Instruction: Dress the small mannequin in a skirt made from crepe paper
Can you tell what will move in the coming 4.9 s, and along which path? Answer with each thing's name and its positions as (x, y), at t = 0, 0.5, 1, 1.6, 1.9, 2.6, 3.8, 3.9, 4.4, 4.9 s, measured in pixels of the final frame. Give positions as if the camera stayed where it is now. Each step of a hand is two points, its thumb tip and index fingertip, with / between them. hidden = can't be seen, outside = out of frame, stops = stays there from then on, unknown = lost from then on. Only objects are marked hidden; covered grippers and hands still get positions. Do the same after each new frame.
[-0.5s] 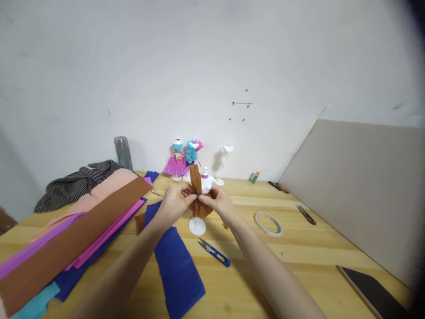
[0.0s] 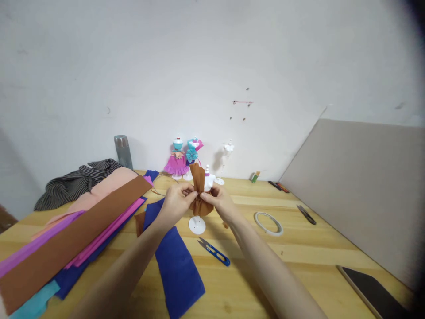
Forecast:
small brown crepe paper piece: (198, 183) (182, 171) (191, 189) (202, 198) (202, 196) (208, 194) (213, 203) (213, 202) (208, 193) (210, 193)
left hand: (197, 193)/(198, 196) (186, 183)/(182, 184) (198, 202)/(192, 201) (199, 193)/(200, 194) (203, 196)/(202, 190) (203, 190)/(202, 187) (193, 194)/(197, 191) (192, 195)/(197, 194) (202, 193)/(198, 176) (202, 187)/(199, 184)
right hand: (200, 194)/(199, 188) (208, 190)/(200, 186) (233, 172)/(227, 170) (205, 197)/(210, 206) unknown

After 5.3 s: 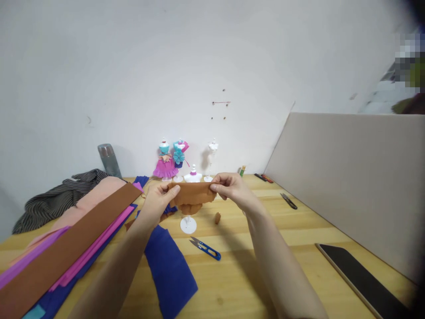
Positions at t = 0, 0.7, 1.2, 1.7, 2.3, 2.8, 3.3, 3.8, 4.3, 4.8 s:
small white mannequin with brown skirt: (191, 202) (191, 202) (191, 202) (192, 201) (191, 204) (186, 207) (184, 210) (187, 205) (193, 211) (193, 211)
small brown crepe paper piece: (193, 193) (195, 194) (192, 188) (192, 185) (192, 191) (188, 192) (189, 194) (189, 189) (189, 193) (190, 193)
left hand: (183, 186)/(184, 188) (182, 191)/(181, 197) (181, 188)/(182, 187) (184, 184)/(180, 185) (184, 186)/(183, 186) (183, 187)/(182, 187) (183, 189)/(182, 181) (190, 194)/(178, 170) (186, 196)/(179, 165) (184, 193)/(176, 164)
right hand: (209, 186)/(213, 188) (212, 184)/(213, 186) (208, 181)/(209, 182) (208, 180)/(207, 180) (202, 183)/(203, 184) (196, 188)/(196, 186) (191, 190)/(193, 187) (194, 188)/(196, 187) (192, 196)/(187, 183) (191, 193)/(194, 189)

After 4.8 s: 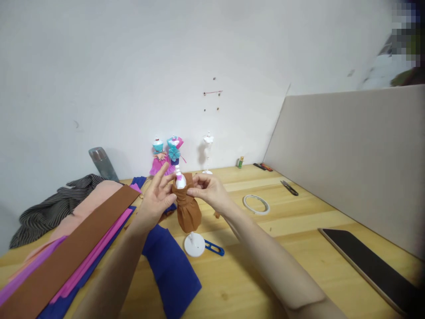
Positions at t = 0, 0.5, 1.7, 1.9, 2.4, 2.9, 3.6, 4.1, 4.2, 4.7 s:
small white mannequin with brown skirt: (188, 211) (185, 209) (205, 209) (203, 206) (207, 198) (207, 189) (180, 226) (173, 228) (174, 228) (177, 222)
small brown crepe paper piece: (184, 192) (181, 192) (209, 182) (207, 180) (212, 173) (212, 166) (174, 205) (169, 210) (170, 208) (179, 197)
dark blue crepe paper sheet: (171, 266) (171, 266) (171, 266) (171, 266) (169, 269) (113, 260) outside stops
left hand: (177, 193)/(167, 163) (179, 195)/(170, 165) (154, 178)/(155, 175) (155, 180)/(157, 177) (173, 235)/(169, 239) (137, 235)/(137, 231) (164, 231)/(164, 204) (175, 225)/(168, 183) (174, 222)/(167, 176) (170, 214)/(165, 178)
right hand: (185, 193)/(188, 188) (185, 189)/(185, 190) (203, 184)/(209, 183) (203, 184)/(209, 183) (209, 177)/(215, 176) (213, 172)/(214, 170) (179, 201)/(183, 201) (173, 205)/(178, 204) (175, 204)/(179, 202) (181, 197)/(184, 196)

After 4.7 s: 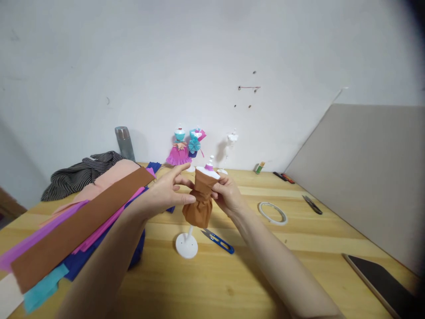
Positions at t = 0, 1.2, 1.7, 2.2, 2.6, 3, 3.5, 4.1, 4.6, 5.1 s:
small white mannequin with brown skirt: (199, 207) (203, 207) (200, 206) (203, 211) (206, 210) (202, 215) (197, 221) (198, 215) (198, 211) (199, 210)
small brown crepe paper piece: (205, 184) (208, 181) (203, 183) (199, 185) (200, 186) (190, 195) (188, 198) (195, 190) (195, 187) (195, 184)
left hand: (196, 198)/(190, 164) (210, 198)/(213, 183) (207, 195)/(206, 181) (205, 201)/(206, 183) (201, 197)/(192, 153) (190, 205)/(192, 155) (145, 165)/(145, 158) (197, 210)/(204, 192) (203, 202)/(202, 180) (203, 190)/(199, 170)
right hand: (207, 184)/(209, 184) (207, 183)/(207, 182) (203, 183)/(203, 182) (204, 184)/(208, 185) (206, 185)/(206, 188) (199, 194)/(198, 200) (197, 197)/(197, 200) (201, 189)/(204, 188) stops

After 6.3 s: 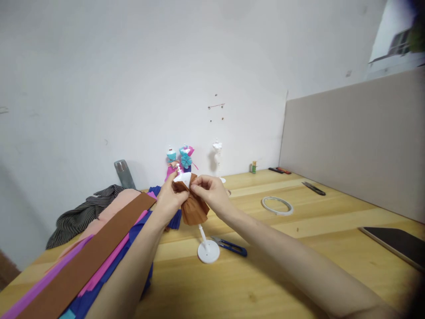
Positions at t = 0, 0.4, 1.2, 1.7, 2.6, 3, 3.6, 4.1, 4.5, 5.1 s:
right hand: (191, 187)/(193, 189) (191, 187)/(192, 189) (191, 188)/(193, 190) (192, 189)/(188, 189) (190, 190)/(192, 187) (201, 180)/(200, 187) (198, 183)/(197, 188) (214, 183)/(200, 184) (205, 183)/(202, 189) (204, 183)/(203, 189)

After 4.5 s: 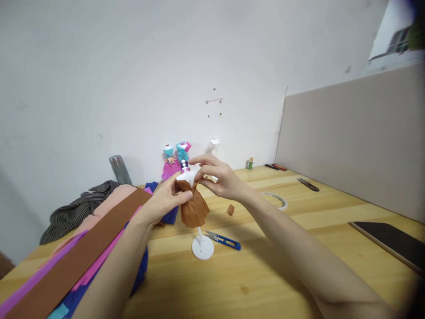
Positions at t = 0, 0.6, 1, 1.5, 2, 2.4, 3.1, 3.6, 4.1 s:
right hand: (199, 178)/(196, 184) (199, 179)/(197, 185) (197, 181)/(195, 186) (193, 180)/(191, 184) (189, 181)/(187, 178) (188, 180)/(186, 161) (187, 180)/(189, 166) (188, 176)/(196, 189) (192, 184)/(195, 189)

